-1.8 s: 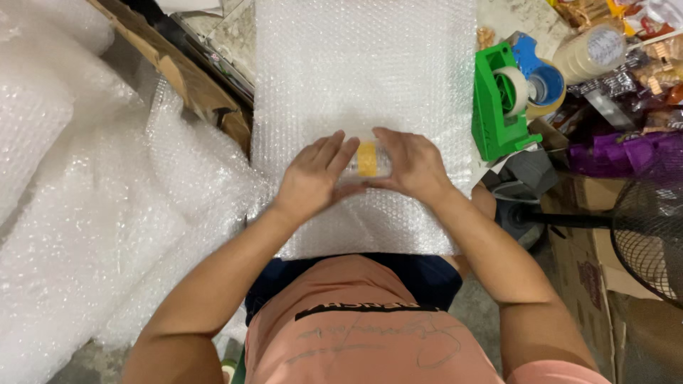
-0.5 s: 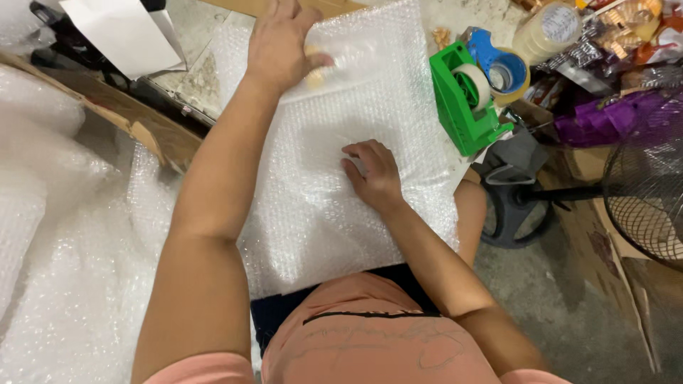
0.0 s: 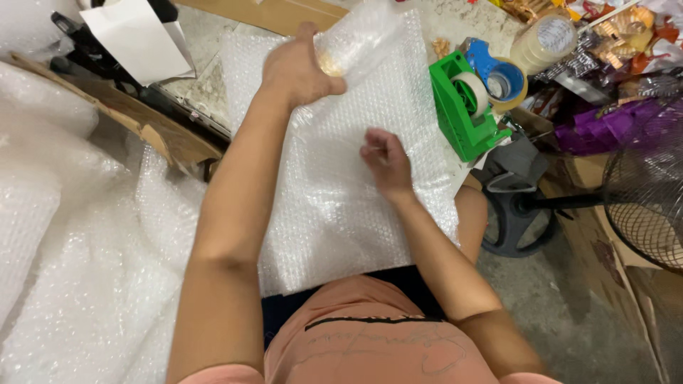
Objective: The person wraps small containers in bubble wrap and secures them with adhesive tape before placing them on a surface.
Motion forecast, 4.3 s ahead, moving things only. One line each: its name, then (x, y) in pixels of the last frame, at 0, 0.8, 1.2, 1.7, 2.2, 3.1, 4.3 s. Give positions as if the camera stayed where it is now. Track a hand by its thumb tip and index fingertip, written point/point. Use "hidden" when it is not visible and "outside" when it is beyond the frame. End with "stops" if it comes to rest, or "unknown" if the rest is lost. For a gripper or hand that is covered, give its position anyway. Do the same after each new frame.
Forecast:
bottle bundle with red caps and yellow tape: (328, 64) (350, 164) (350, 166) (351, 169) (355, 165) (391, 163) (351, 152)
bubble wrap sheet: (339, 53) (361, 151) (365, 152) (366, 155) (364, 152) (393, 161) (351, 150)
blue handheld tape dispenser: (493, 77) (493, 77) (493, 77) (493, 77) (493, 77) (493, 77) (487, 51)
left hand: (337, 89)/(309, 31) (364, 176)/(355, 153) (360, 178)/(354, 154) (360, 181)/(355, 157) (368, 182)/(360, 167) (370, 202)/(348, 160) (367, 169)/(353, 128)
right hand: (360, 147)/(364, 133) (506, 105)/(508, 101) (525, 111)/(528, 116) (519, 145)/(530, 148) (368, 159)/(382, 173) (418, 186)/(431, 151) (498, 60)/(511, 40)

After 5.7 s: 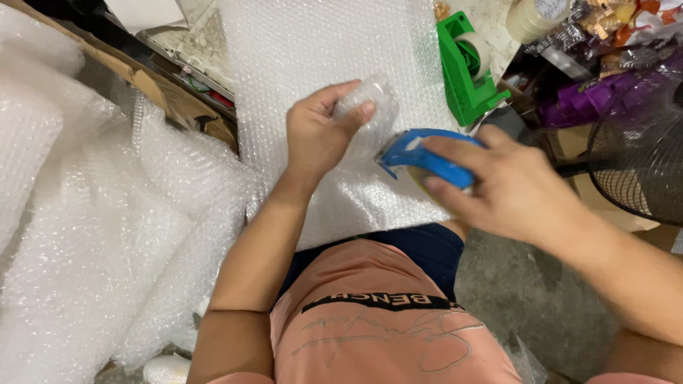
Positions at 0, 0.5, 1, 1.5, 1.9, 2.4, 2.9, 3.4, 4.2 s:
bottle bundle with red caps and yellow tape: (363, 119) (332, 135) (356, 145) (393, 165) (370, 164) (389, 157) (377, 144) (367, 130) (379, 144)
bubble wrap sheet: (365, 115) (332, 133) (361, 145) (397, 165) (371, 163) (391, 154) (379, 140) (370, 127) (381, 142)
blue handheld tape dispenser: (429, 160) (444, 71) (418, 93) (418, 93) (418, 93) (418, 93) (423, 72) (487, 138) (495, 178)
left hand: (370, 105)/(366, 84) (301, 128)/(327, 98) (286, 125)/(264, 116) (395, 201)/(354, 121) (383, 181)/(311, 112) (398, 188)/(385, 118) (397, 160)/(347, 94) (385, 135)/(372, 95) (366, 163)/(370, 117)
right hand: (434, 187)/(432, 144) (436, 110)/(441, 62) (363, 195)/(391, 132) (368, 193)/(379, 141) (395, 187)/(421, 131) (410, 175)/(410, 124) (445, 73)/(442, 52) (481, 165)/(479, 96) (492, 212)/(478, 144)

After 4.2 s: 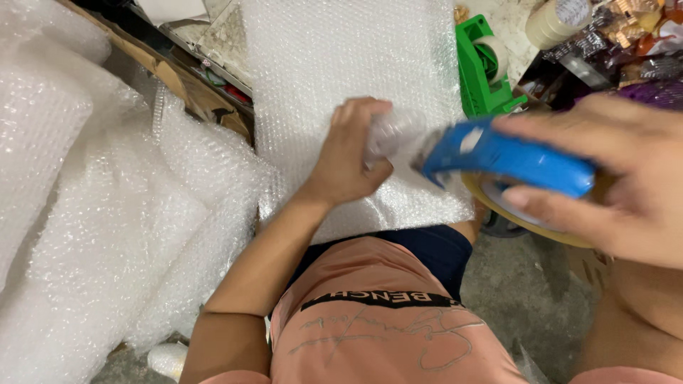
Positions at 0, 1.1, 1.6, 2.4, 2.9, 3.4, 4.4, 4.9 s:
bottle bundle with red caps and yellow tape: (391, 137) (325, 115) (371, 119) (403, 128) (400, 125) (400, 128) (421, 149) (419, 150)
bubble wrap sheet: (393, 134) (325, 113) (371, 121) (413, 130) (400, 125) (400, 128) (428, 151) (426, 154)
blue handheld tape dispenser: (510, 171) (474, 113) (416, 73) stops
small white paper slip: hidden hidden hidden (515, 140) (421, 186) (402, 166) (436, 142) (434, 140)
left hand: (377, 156)/(383, 109) (326, 115)/(326, 78) (291, 166)/(321, 132) (410, 148)/(408, 114) (421, 152)/(422, 140) (399, 148)/(403, 110) (409, 193)/(423, 140) (405, 187)/(418, 146)
right hand: (505, 206)/(493, 137) (499, 172)/(452, 111) (437, 94)/(417, 74) (524, 129)/(539, 122) (424, 150)/(441, 114) (423, 141)/(429, 120) (548, 87)/(549, 88) (527, 98)/(537, 98)

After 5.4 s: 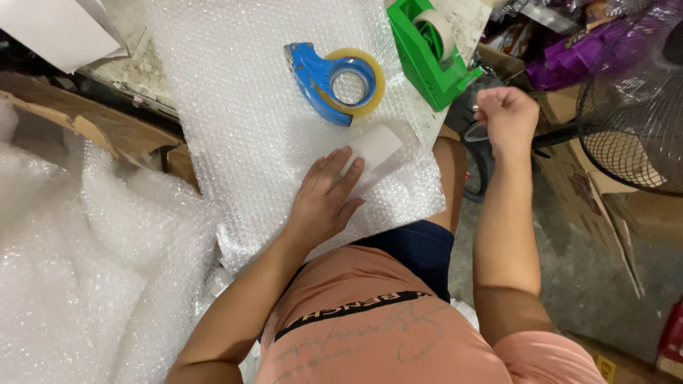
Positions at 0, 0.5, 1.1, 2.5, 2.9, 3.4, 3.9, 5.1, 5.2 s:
bottle bundle with red caps and yellow tape: (365, 162) (365, 155) (470, 195) (514, 215) (479, 237) (511, 227) (466, 239) hidden hidden
bubble wrap sheet: (371, 164) (368, 157) (472, 196) (514, 215) (481, 240) (513, 231) (466, 239) hidden hidden
blue handheld tape dispenser: (336, 83) (336, 83) (336, 83) (336, 83) (336, 83) (336, 83) (336, 83) (388, 28) outside
small white paper slip: (375, 147) (372, 144) (453, 168) (500, 199) (470, 209) (501, 194) hidden hidden hidden
left hand: (359, 201)/(358, 159) (360, 199)/(364, 166) (434, 231)/(438, 187) (459, 249)/(466, 186) (465, 274)/(489, 230) (490, 269)/(509, 232) (448, 259)/(460, 237) (330, 147)/(295, 111) (328, 150)/(295, 114)
right hand: (490, 90)/(490, 94) (384, 164)/(410, 180) (429, 237)/(429, 205) (521, 235)/(493, 211) (515, 247)/(468, 233) (533, 247)/(484, 220) (471, 232)/(453, 237) (387, 91)/(410, 64) (445, 51)/(475, 26)

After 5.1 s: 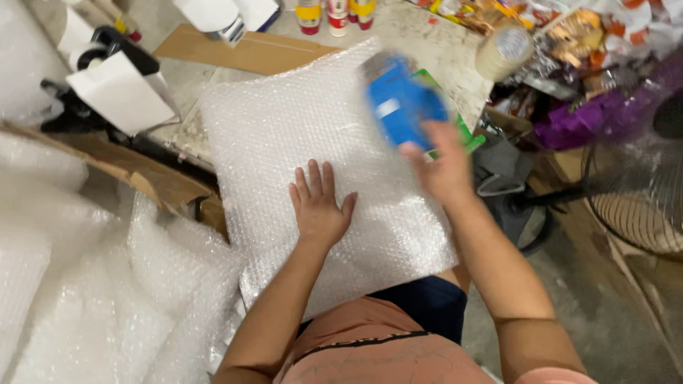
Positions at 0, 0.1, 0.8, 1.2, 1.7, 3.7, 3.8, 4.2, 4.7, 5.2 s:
blue handheld tape dispenser: (403, 101) (470, 64) (460, 87) stops
bubble wrap sheet: (326, 176) (326, 176) (326, 176) (326, 176) (322, 175) hidden hidden (310, 178) (315, 171) (316, 165)
left hand: (354, 196)/(324, 165) (352, 199)/(324, 168) (331, 308)/(330, 295) (326, 292)/(323, 292) (279, 134)/(282, 130) unknown
right hand: (404, 149)/(423, 127) (452, 116)/(477, 95) (440, 135)/(445, 117) (390, 287)/(379, 258) (394, 127)/(393, 117) (344, 191)/(342, 184) (354, 173)/(351, 166) (431, 159)/(384, 172) (392, 213)/(399, 183) outside

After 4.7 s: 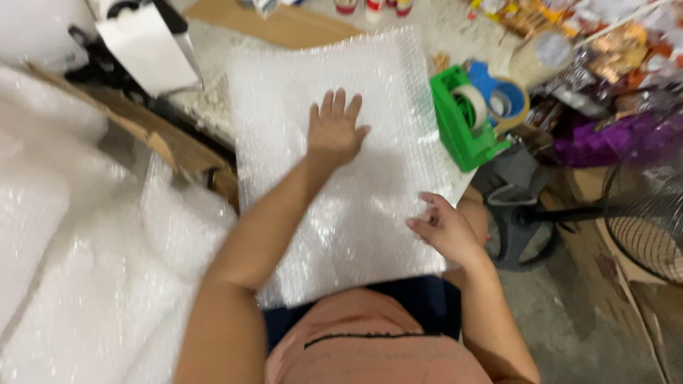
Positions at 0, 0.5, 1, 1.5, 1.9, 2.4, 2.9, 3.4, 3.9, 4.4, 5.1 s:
bottle bundle with red caps and yellow tape: outside outside outside (450, 157) (476, 182) (387, 190) (365, 196) (365, 196) (369, 195) (409, 178) (401, 200)
large white paper slip: hidden outside outside (458, 103) (418, 184) (305, 213) (240, 121) (156, 114) (287, 113) (330, 125) (482, 218)
small white paper slip: hidden outside outside (339, 97) (335, 224) (338, 230) (340, 235) (345, 254) (352, 246) stops
left hand: (359, 132)/(356, 110) (385, 123)/(368, 91) (385, 126)/(369, 93) (378, 144)/(332, 91) (295, 196)/(273, 150) (307, 218)/(308, 206) (233, 133)/(230, 118) (117, 115)/(126, 95) (268, 119)/(258, 103) (318, 136)/(308, 120) (412, 214)/(422, 198)
right hand: (411, 219)/(422, 190) outside outside (472, 149)/(502, 86) (447, 208)/(463, 156) (383, 219)/(368, 177) (346, 209)/(351, 211) (343, 232)/(344, 224) (394, 209)/(383, 171) (415, 198)/(431, 168) (503, 194)/(508, 185)

